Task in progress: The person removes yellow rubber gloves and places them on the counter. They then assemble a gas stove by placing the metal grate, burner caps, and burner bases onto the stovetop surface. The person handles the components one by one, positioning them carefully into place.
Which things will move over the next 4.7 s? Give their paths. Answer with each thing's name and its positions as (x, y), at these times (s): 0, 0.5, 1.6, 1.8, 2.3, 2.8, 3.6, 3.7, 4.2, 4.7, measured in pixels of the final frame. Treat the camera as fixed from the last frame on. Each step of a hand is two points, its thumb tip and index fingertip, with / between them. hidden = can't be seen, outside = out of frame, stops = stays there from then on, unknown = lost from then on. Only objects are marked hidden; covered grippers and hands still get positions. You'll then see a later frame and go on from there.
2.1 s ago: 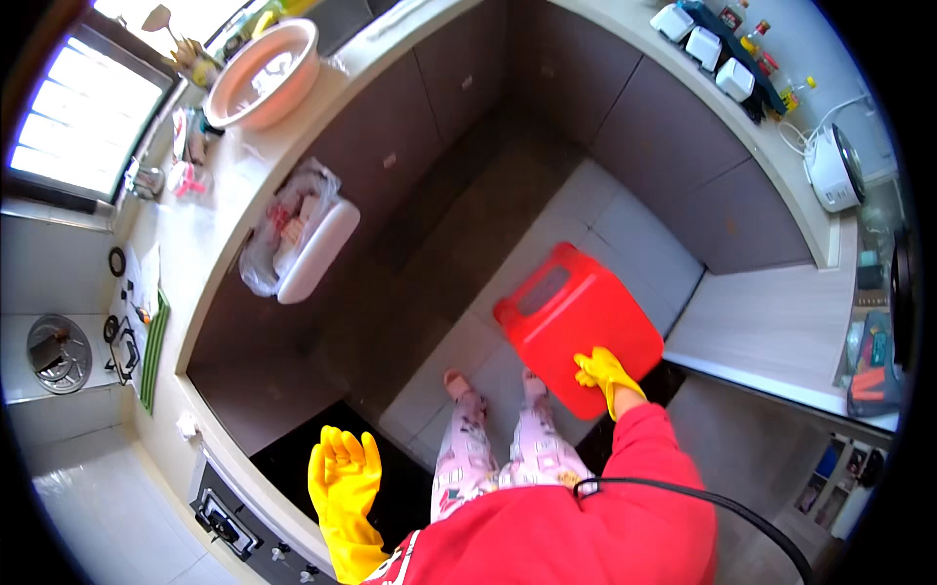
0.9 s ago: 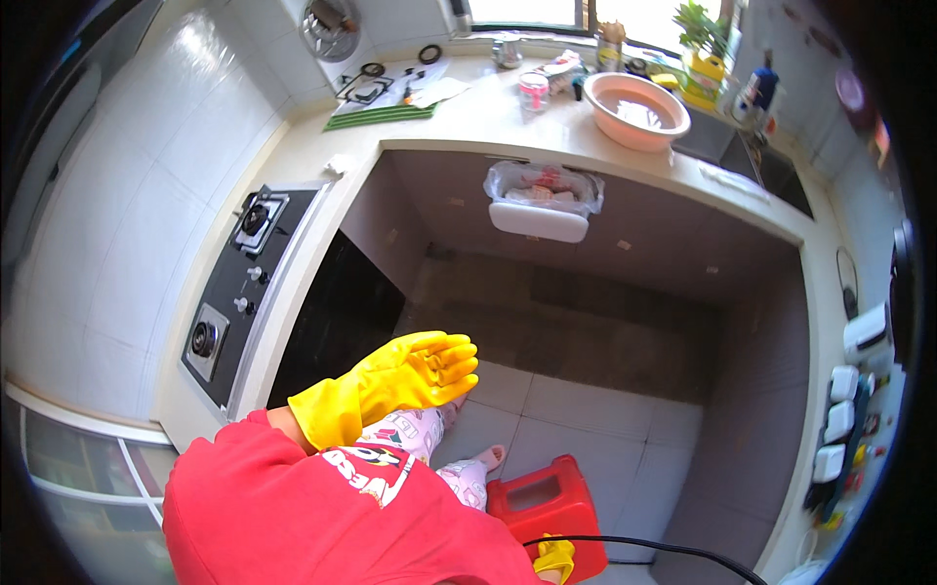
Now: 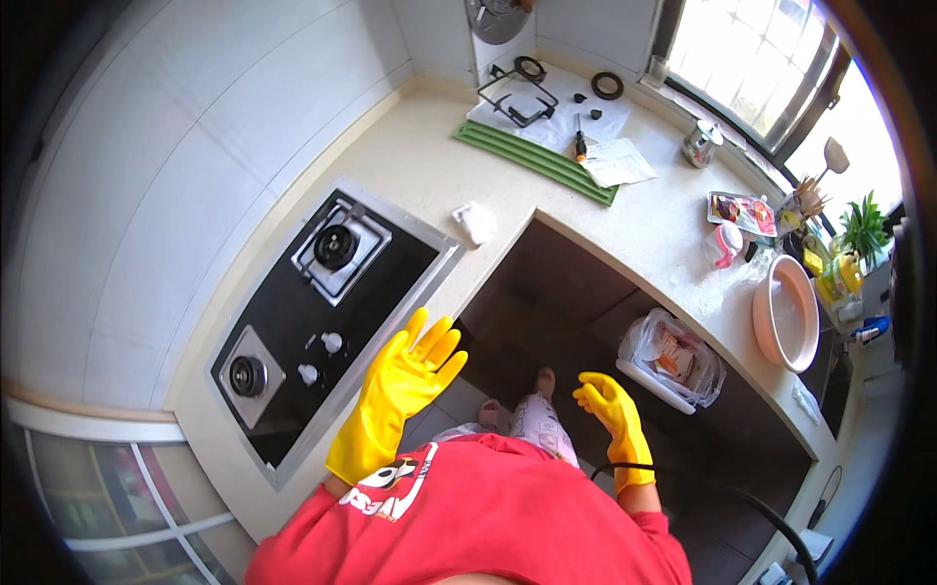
yellow rubber glove: (395, 392) (410, 339) (449, 276) (448, 273) (466, 263) (477, 237) (495, 205) (499, 206) (500, 212) (519, 188)
yellow rubber glove: (618, 424) (632, 291) (548, 190) (525, 188) (535, 193) (563, 194) (576, 182) (577, 183) (580, 190) (603, 178)
left hand: (399, 331)/(419, 311) (390, 289)/(406, 264) (438, 204)/(456, 191) (442, 203)/(451, 184) (477, 180)/(490, 176) (508, 164)/(520, 163) (532, 154)/(541, 155) (531, 152)/(540, 155) (535, 152)/(546, 156) (555, 139)/(571, 135)
right hand: (587, 387)/(584, 377) (589, 254)/(577, 253) (495, 176)/(487, 188) (473, 180)/(465, 194) (480, 186)/(474, 189) (512, 163)/(516, 173) (530, 146)/(533, 159) (531, 145)/(534, 158) (534, 148)/(542, 159) (561, 135)/(567, 148)

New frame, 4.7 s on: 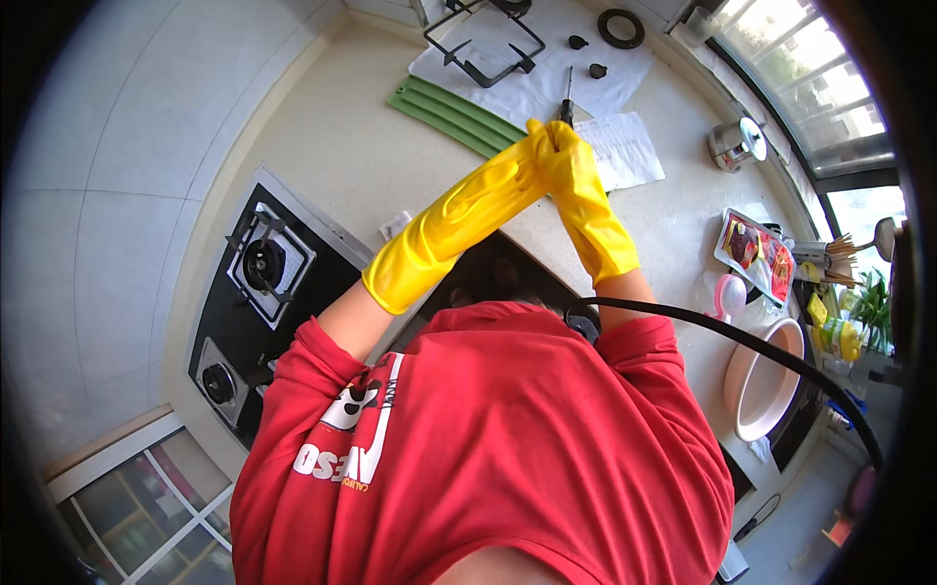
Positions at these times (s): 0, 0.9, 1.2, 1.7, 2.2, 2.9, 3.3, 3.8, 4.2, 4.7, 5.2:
yellow rubber glove: (457, 219) (472, 240) (515, 241) (538, 227) (623, 266) (610, 263) (632, 317) stops
yellow rubber glove: (584, 200) (598, 277) (589, 263) (635, 284) (677, 308) (664, 343) (669, 349) (678, 377) (668, 368) (655, 370) (663, 305)
left hand: (511, 164)/(542, 144) (545, 197)/(570, 200) (561, 185)/(583, 189) (578, 188)/(594, 192) (555, 243)/(585, 257) (561, 255)/(557, 242) (650, 389)/(649, 382) (709, 350)/(701, 339) (702, 302)/(696, 301) (706, 331)/(690, 324) (687, 241)/(672, 253)
right hand: (531, 127)/(541, 142) (559, 198)/(547, 207) (566, 190)/(566, 192) (632, 186)/(623, 190) (680, 241)/(676, 238) (709, 280)/(701, 251) (703, 303)/(698, 276) (704, 351)/(703, 339) (702, 354)/(699, 324) (687, 343)/(681, 317) (677, 358)/(678, 347)

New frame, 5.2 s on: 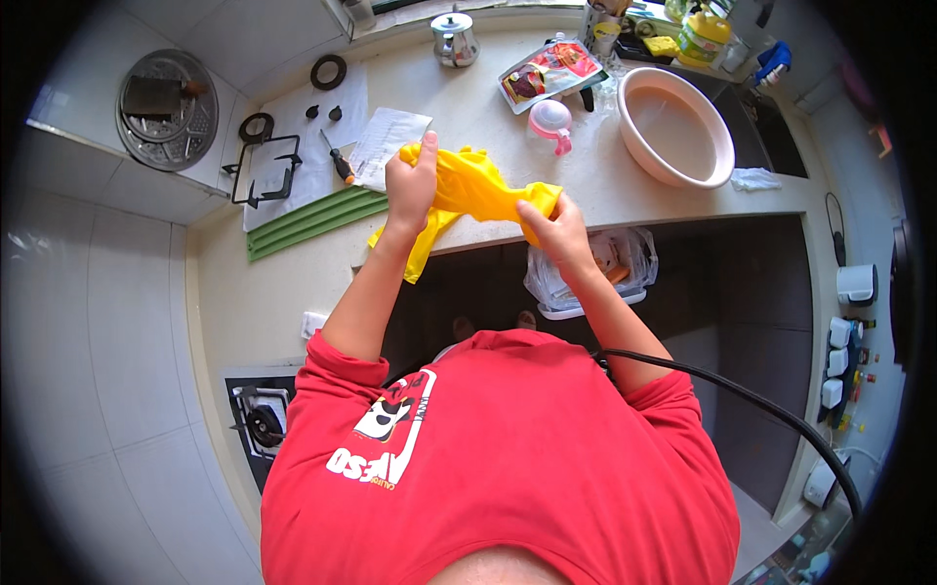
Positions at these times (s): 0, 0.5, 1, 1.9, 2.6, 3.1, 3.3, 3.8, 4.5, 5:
yellow rubber glove: (480, 187) (453, 276) (440, 227) (461, 162) stops
left hand: (423, 137)/(431, 155) (440, 226)/(444, 241) (390, 156)/(387, 167) (346, 273)/(359, 272) (443, 374)/(440, 381) (295, 261)/(299, 259) (252, 229)/(254, 229) (245, 209)/(249, 211) (246, 208)/(248, 211) (236, 189)/(235, 191)
right hand: (522, 201)/(526, 195) (487, 277)/(478, 226) (511, 243)/(504, 245) (560, 248)/(540, 264) (554, 350)/(556, 357) (517, 308)/(525, 322) (465, 260)/(475, 272) (295, 184)/(306, 193) (302, 192)/(309, 198) (306, 180)/(313, 184)

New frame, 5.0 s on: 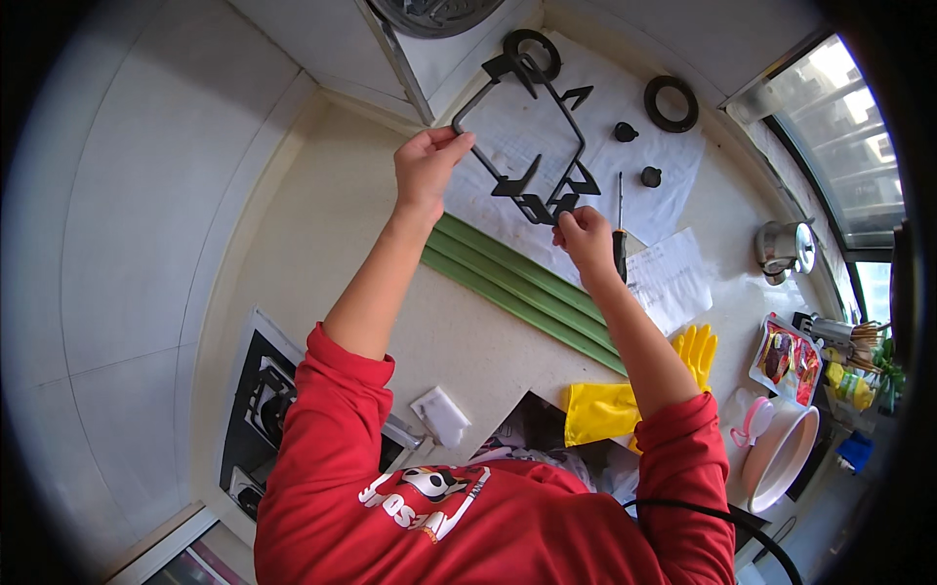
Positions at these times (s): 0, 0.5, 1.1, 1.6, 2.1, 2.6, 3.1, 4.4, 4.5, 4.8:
black metal stove grate: (523, 140) (562, 301) outside outside outside (236, 574) (252, 524) (258, 501) stops
left hand: (469, 136)/(462, 132) (504, 441)/(500, 387) outside outside outside outside (275, 547)/(276, 544) (282, 527)/(279, 519) stops
right hand: (560, 214)/(560, 223) (591, 345)/(601, 355) (437, 570)/(432, 559) outside outside (282, 553)/(285, 552) (291, 518)/(292, 514) (283, 501)/(283, 501) stops

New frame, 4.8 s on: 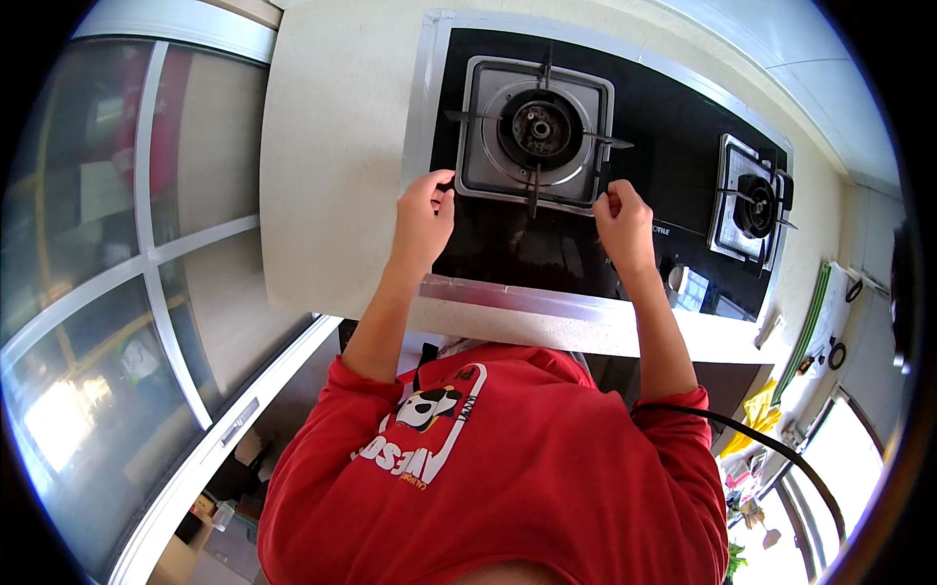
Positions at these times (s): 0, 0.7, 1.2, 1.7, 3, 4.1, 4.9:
left hand: (449, 193)/(450, 173) (468, 269)/(464, 265) (486, 350)/(487, 344) (530, 387)/(521, 391) (555, 310)/(549, 306) (569, 374)/(558, 374) (653, 384)/(637, 385)
right hand: (602, 195)/(609, 193) (652, 339)/(644, 345) (594, 394)/(591, 388) (594, 404)/(590, 397) (735, 380)/(733, 370) (810, 359)/(810, 352) (830, 362)/(831, 361)

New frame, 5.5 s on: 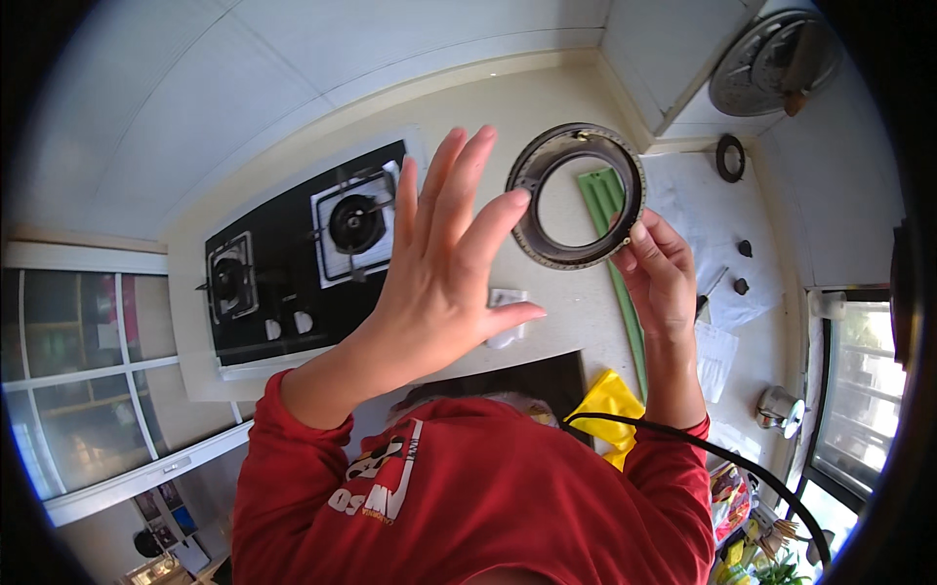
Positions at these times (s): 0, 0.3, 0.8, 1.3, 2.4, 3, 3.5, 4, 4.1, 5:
black ring burner cap: (575, 196) (423, 227) (359, 257) (293, 254) (317, 336) (245, 307) (263, 231) (275, 227) (275, 232) (254, 233)
left hand: (526, 307)/(532, 192) (431, 303)/(370, 200) (244, 323)/(363, 240) (197, 342)/(284, 280) (355, 378)/(303, 357) (274, 360)/(253, 329) (287, 352)/(282, 345) (288, 345)/(284, 338) (287, 344)/(283, 337) (291, 327)/(286, 320)
right hand: (636, 227)/(619, 203) (511, 242)/(493, 219) (437, 247)/(422, 224) (341, 288)/(328, 215) (426, 255)/(306, 295) (379, 278)/(342, 267) (334, 223)/(370, 164) (324, 239)/(334, 181) (336, 244)/(335, 188) (337, 235)/(337, 179)

